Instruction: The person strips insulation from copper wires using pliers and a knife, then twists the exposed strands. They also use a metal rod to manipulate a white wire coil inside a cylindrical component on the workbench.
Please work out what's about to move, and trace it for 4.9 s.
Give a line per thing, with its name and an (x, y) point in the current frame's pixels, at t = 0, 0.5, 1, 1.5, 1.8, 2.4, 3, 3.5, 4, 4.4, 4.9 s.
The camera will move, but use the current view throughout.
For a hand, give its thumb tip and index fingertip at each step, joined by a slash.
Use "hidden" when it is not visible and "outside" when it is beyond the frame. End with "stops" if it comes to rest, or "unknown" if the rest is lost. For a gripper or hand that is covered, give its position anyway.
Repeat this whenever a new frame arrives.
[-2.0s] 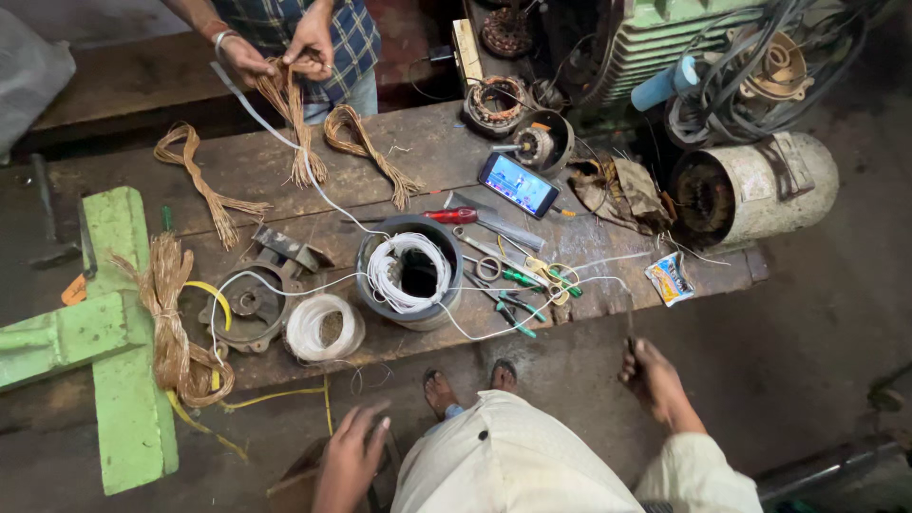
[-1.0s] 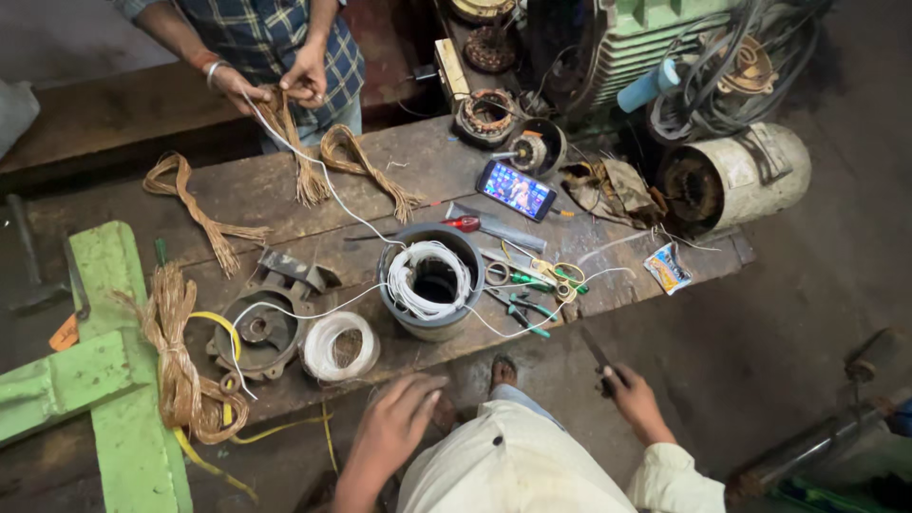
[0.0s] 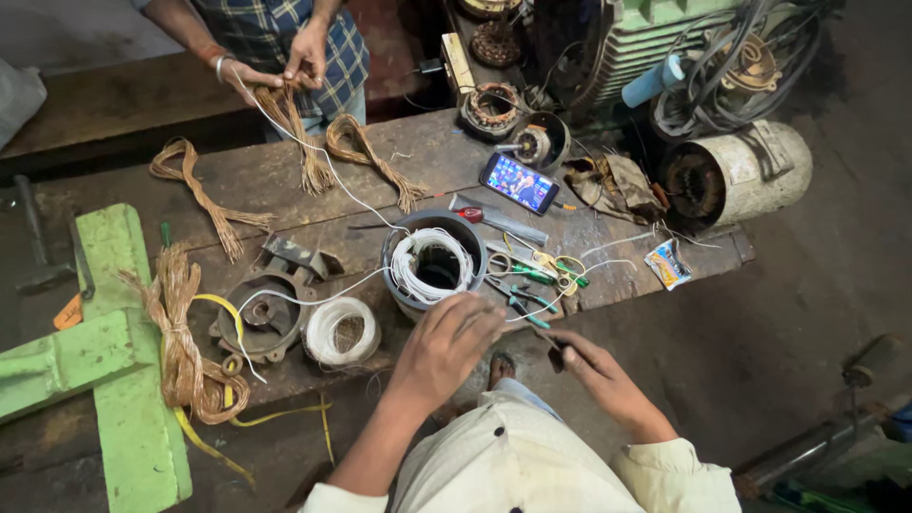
flat metal knife blade: (550, 339) (511, 293) (494, 285) (493, 296) (489, 293) (502, 297) (694, 325) (569, 384) (523, 297) (491, 291) (488, 315)
long white insulated lead wire: (549, 305) (546, 242) (570, 239) (597, 242) (595, 230) (629, 298) (674, 297) (620, 261) (624, 324) (612, 343) (625, 335)
left hand: (491, 334)/(500, 310) (483, 288)/(481, 273) (482, 293)/(480, 276) (475, 295)/(478, 278) (474, 296)/(479, 279) (488, 307)/(488, 290) (492, 308)/(484, 299) (489, 304)/(489, 290) (470, 308)/(483, 292) (465, 309)/(483, 291) (474, 316)/(483, 294)
right hand: (562, 354)/(544, 336) (516, 316)/(505, 276) (511, 315)/(496, 276) (499, 316)/(484, 284) (495, 319)/(483, 286) (507, 320)/(506, 292) (682, 332)/(693, 309) (583, 395)/(544, 344) (518, 322)/(521, 270) (484, 318)/(482, 276) (498, 332)/(481, 298)

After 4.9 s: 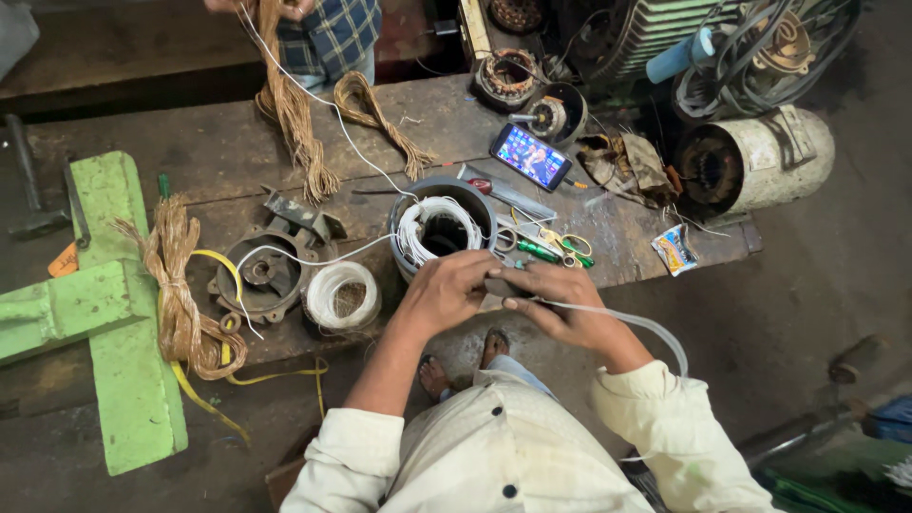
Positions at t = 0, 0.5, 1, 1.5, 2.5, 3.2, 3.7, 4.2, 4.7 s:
flat metal knife blade: (504, 288) (578, 318) (641, 328) (573, 305) (589, 309) (634, 309) (593, 216) (598, 235) (598, 235)
long white insulated lead wire: (634, 319) (655, 355) (692, 298) (675, 310) (695, 329) (689, 350) (625, 316) stops
left hand: (490, 289)/(501, 266) (494, 290)/(509, 275) (513, 284)/(509, 274) (509, 285)/(506, 270) (505, 289)/(503, 275) (493, 301)/(514, 277) (338, 338)/(325, 329) (334, 384)/(324, 376) (268, 383)/(260, 378)
right hand: (513, 306)/(499, 270) (571, 332)/(562, 297) (652, 349)/(640, 308) (558, 322)/(556, 292) (577, 332)/(567, 293) (639, 335)/(647, 298) (593, 240)/(600, 212) (584, 252)/(582, 233) (529, 307)/(524, 286)

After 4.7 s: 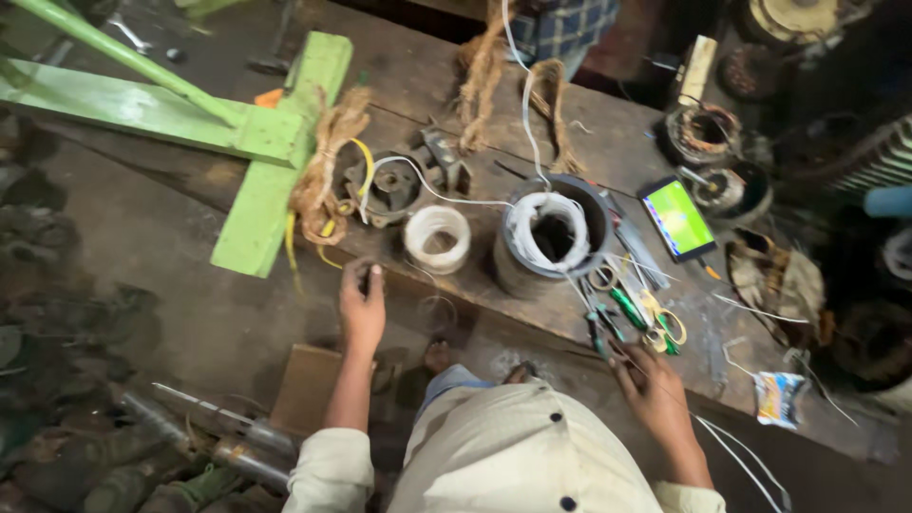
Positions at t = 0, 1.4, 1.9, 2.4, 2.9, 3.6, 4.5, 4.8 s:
yellow cable: (362, 150) (362, 150) (319, 161) (334, 164) (353, 190) (439, 172) (393, 172) (371, 175)
left hand: (376, 267)/(372, 260) (273, 168)/(268, 179) (308, 280)/(303, 281) (277, 273)/(292, 274) (297, 315)/(301, 316) (556, 322)/(553, 310) (538, 355)/(533, 344) (542, 340)/(535, 332)
right hand: (613, 361)/(620, 341) (546, 387)/(557, 373) (543, 361)/(551, 339) (553, 370)/(558, 344) (571, 370)/(573, 342) (617, 370)/(613, 356) (555, 390)/(578, 339) (683, 275)/(715, 232)

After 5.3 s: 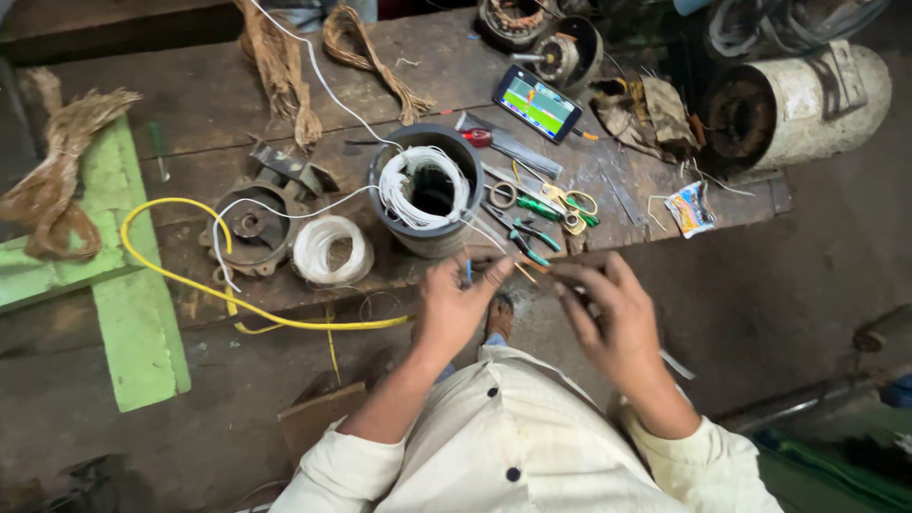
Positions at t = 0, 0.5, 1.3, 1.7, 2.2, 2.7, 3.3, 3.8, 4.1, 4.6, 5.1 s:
long white insulated lead wire: (577, 292) (532, 300) (505, 282) (498, 275) (492, 271) (493, 271) (491, 270) (489, 272) (489, 275) (487, 277) (512, 297)
yellow cable: (178, 279) (180, 279) (177, 280) (175, 282) (174, 290) (174, 288) (173, 288) (170, 289) (167, 290) (165, 295) (162, 298)
left hand: (508, 267)/(501, 262) (485, 249)/(492, 243) (488, 248)/(496, 246) (491, 255)/(488, 251) (488, 268)/(467, 257) (468, 298)/(474, 279) (479, 287)/(476, 274) (484, 273)/(475, 268) stops
right hand: (562, 291)/(559, 272) (539, 305)/(530, 277) (535, 315)/(516, 282) (508, 290)/(504, 283) (504, 287)/(496, 280) (503, 288)/(495, 281) (500, 286)/(493, 280) (499, 286)/(495, 286) (498, 288)/(493, 287) (497, 290)/(493, 288) (511, 286)/(489, 263)

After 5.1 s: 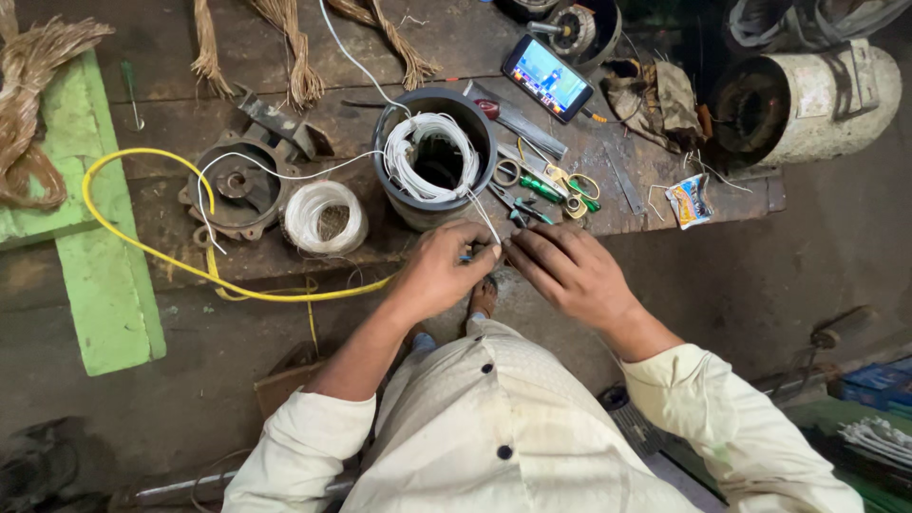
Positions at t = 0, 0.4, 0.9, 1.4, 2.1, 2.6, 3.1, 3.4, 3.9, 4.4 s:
long white insulated lead wire: (534, 278) (555, 289) (591, 250) (588, 234) (495, 244) (498, 245) (535, 308) (511, 269) (510, 269) (533, 291)
right hand: (529, 265)/(510, 239) (532, 269)/(517, 250) (510, 233)/(511, 248) (656, 184)/(659, 163) (523, 238)/(504, 227) (510, 257)/(507, 232) (508, 258)/(504, 272) (525, 252)/(521, 240) (514, 259)/(518, 244) (510, 260)/(509, 246)

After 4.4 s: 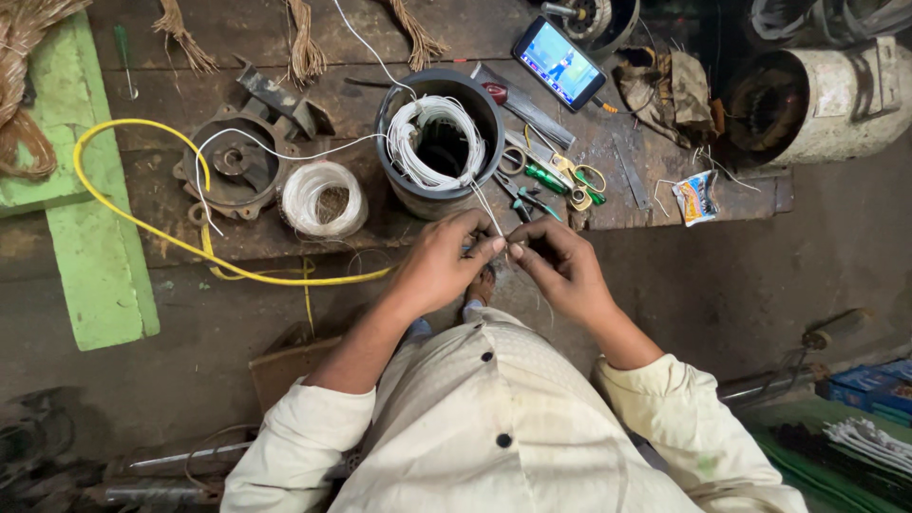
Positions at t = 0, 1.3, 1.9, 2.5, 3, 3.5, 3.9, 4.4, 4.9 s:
long white insulated lead wire: (534, 285) (546, 312) (585, 233) (590, 260) (514, 291) (596, 249) (574, 214) (568, 211) (516, 289)
left hand: (500, 244)/(490, 238) (497, 244)/(489, 235) (495, 246)/(483, 234) (498, 242)/(489, 228) (497, 242)/(486, 228) (496, 243)/(484, 231) (496, 239)/(490, 218) (494, 245)/(483, 230) (495, 243)/(481, 234)
right hand: (511, 253)/(511, 238) (514, 267)/(507, 240) (503, 232)/(505, 241) (513, 252)/(517, 224) (511, 241)/(508, 250) (518, 262)/(508, 234) (519, 227)/(511, 254) (509, 253)/(511, 234) (519, 251)/(525, 225)

